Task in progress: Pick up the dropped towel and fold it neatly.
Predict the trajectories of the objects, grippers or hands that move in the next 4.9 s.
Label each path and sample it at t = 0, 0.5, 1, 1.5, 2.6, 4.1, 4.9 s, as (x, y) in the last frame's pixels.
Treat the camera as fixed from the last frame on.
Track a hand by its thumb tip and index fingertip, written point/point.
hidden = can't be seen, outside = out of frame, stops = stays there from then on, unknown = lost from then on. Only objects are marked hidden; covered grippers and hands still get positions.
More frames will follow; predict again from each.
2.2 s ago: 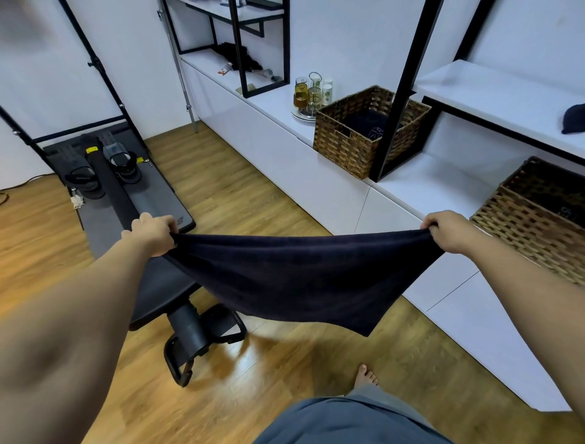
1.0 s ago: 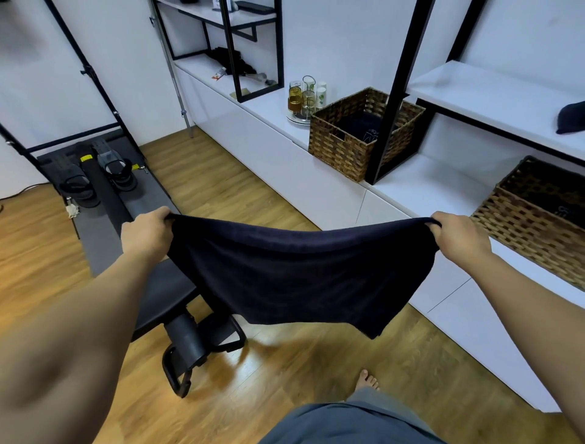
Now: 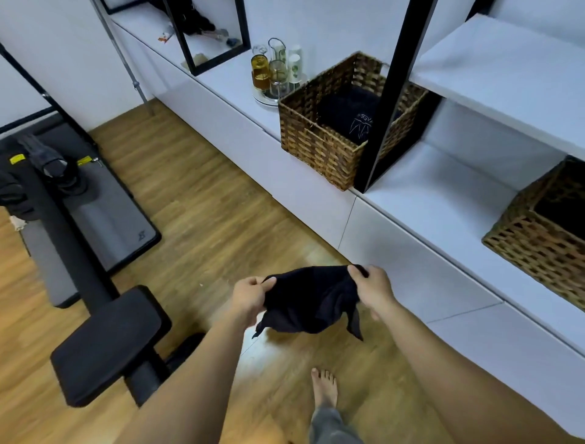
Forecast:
navy towel with white logo: (311, 298) (294, 333) (247, 367) outside (488, 354) (549, 107) (538, 128)
left hand: (278, 283)/(270, 290) (296, 266)/(296, 272) (209, 257)/(224, 276) (65, 275)/(81, 323) (384, 114)/(387, 126) (532, 10)/(528, 8) (531, 38)/(533, 28)
right hand: (349, 268)/(347, 278) (301, 274)/(285, 272) (322, 302)/(312, 294) (301, 387)/(322, 386) outside outside outside

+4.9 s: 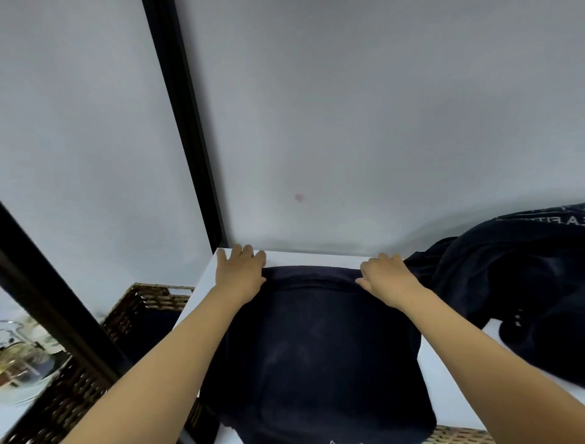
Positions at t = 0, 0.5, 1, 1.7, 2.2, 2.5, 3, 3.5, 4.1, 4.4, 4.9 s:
navy towel with white logo: (315, 352) (316, 353) (310, 347) (312, 358) (311, 350) (308, 340) (309, 363) (314, 366) (317, 347) (318, 360) (312, 359)
left hand: (263, 275)/(260, 264) (264, 291)/(264, 283) (267, 285)/(266, 280) (277, 295)/(273, 283) (275, 302)/(275, 286) (276, 292)/(279, 283) (287, 280)/(292, 260) (287, 304)/(278, 282) (281, 279)/(284, 249) (286, 289)/(292, 267) (286, 305)/(274, 280)
right hand: (357, 276)/(369, 278) (358, 296)/(356, 286) (358, 294)/(354, 280) (348, 302)/(341, 279) (342, 307)/(347, 293) (341, 294)/(340, 281) (321, 299)/(331, 264) (338, 311)/(346, 294) (326, 281)/(326, 250) (328, 285)/(317, 273) (330, 301)/(334, 277)

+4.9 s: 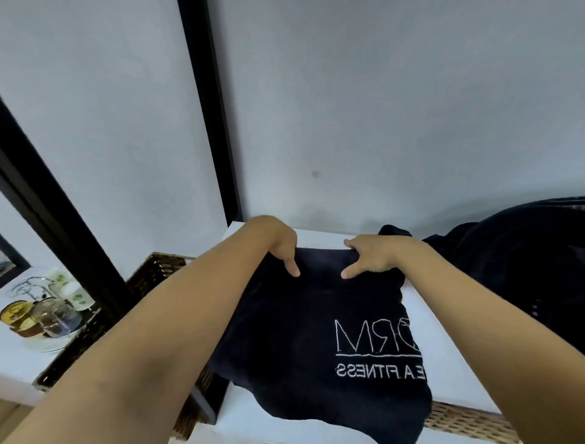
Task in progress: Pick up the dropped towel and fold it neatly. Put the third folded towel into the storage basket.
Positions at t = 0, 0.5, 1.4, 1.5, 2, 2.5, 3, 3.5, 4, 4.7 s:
navy towel with white logo: (320, 330) (319, 298) (319, 306) (320, 294) (323, 275) (323, 282) (324, 288) (317, 316) outside (35, 362)
left hand: (298, 276)/(287, 253) (298, 250)/(297, 223) (300, 262)/(294, 240) (302, 255)/(298, 232) (303, 251)/(294, 247) (306, 291)/(299, 249) (314, 312)/(298, 265) (265, 328)/(262, 293) outside/(142, 410) outside
right hand: (341, 276)/(347, 255) (338, 261)/(343, 227) (342, 266)/(350, 250) (341, 258)/(352, 237) (349, 260)/(359, 257) (342, 295)/(345, 255) (342, 311)/(354, 264) (376, 338)/(383, 288) outside (97, 360)/(134, 341)

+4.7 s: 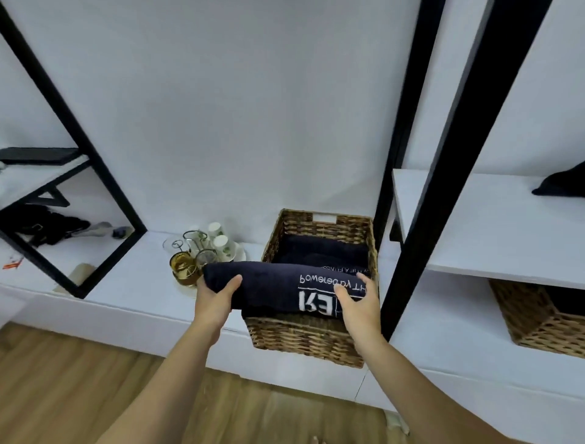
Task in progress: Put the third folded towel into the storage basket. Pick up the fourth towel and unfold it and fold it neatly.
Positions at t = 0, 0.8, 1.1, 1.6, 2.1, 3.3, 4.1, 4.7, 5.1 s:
navy towel with white logo: (285, 287) (312, 271) (313, 279) (316, 304) (315, 302) (311, 298) (311, 298) hidden hidden
left hand: (239, 275)/(214, 268) (283, 265)/(263, 264) (289, 281)/(266, 266) (290, 311)/(301, 287) (295, 308)/(305, 282) (317, 355)/(326, 318) outside outside outside
right hand: (338, 284)/(355, 271) (352, 263)/(369, 265) (344, 291)/(352, 267) (331, 320)/(341, 294) (331, 315)/(342, 293) (332, 358)/(351, 331) outside outside outside

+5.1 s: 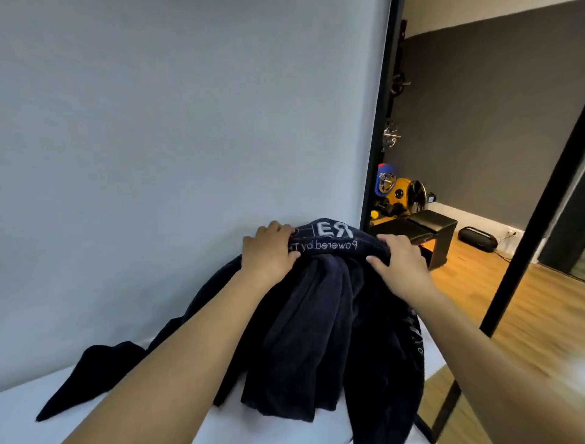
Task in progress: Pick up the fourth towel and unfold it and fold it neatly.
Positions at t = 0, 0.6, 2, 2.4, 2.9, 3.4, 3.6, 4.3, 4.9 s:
navy towel with white logo: (324, 245) (224, 142) (189, 427) outside outside outside outside outside hidden
left hand: (298, 247)/(292, 231) (188, 77)/(194, 63) outside/(17, 441) outside outside/(36, 430) outside outside unknown
right hand: (369, 255)/(376, 241) (321, 105)/(312, 99) outside (159, 425)/outside outside outside outside unknown

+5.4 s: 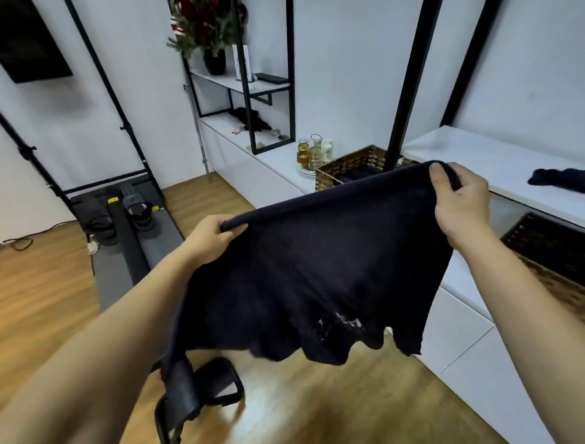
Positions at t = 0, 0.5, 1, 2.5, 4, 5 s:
navy towel with white logo: (320, 270) (353, 292) (386, 332) (344, 278) (327, 291) (362, 289)
left hand: (246, 228)/(235, 240) (370, 238)/(364, 223) (410, 212)/(406, 225) (259, 109)/(263, 110) (173, 172)/(169, 177) (340, 267)/(338, 272)
right hand: (437, 162)/(428, 171) (356, 210)/(360, 218) (409, 217)/(410, 222) (442, 265)/(441, 266) (463, 254)/(485, 271) (386, 276)/(387, 282)

